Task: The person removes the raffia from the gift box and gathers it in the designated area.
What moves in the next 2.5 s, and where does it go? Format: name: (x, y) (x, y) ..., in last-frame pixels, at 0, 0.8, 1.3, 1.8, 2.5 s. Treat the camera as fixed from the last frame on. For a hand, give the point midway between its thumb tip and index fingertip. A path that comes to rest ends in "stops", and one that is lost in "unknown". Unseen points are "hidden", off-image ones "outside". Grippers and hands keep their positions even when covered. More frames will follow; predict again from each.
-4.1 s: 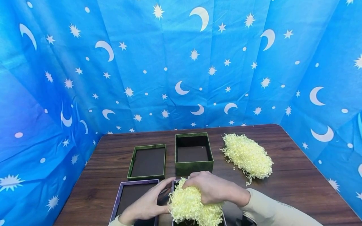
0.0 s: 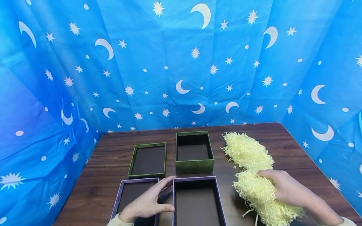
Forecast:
right hand: (271, 182) (273, 192) (272, 195) (271, 194) (268, 199)

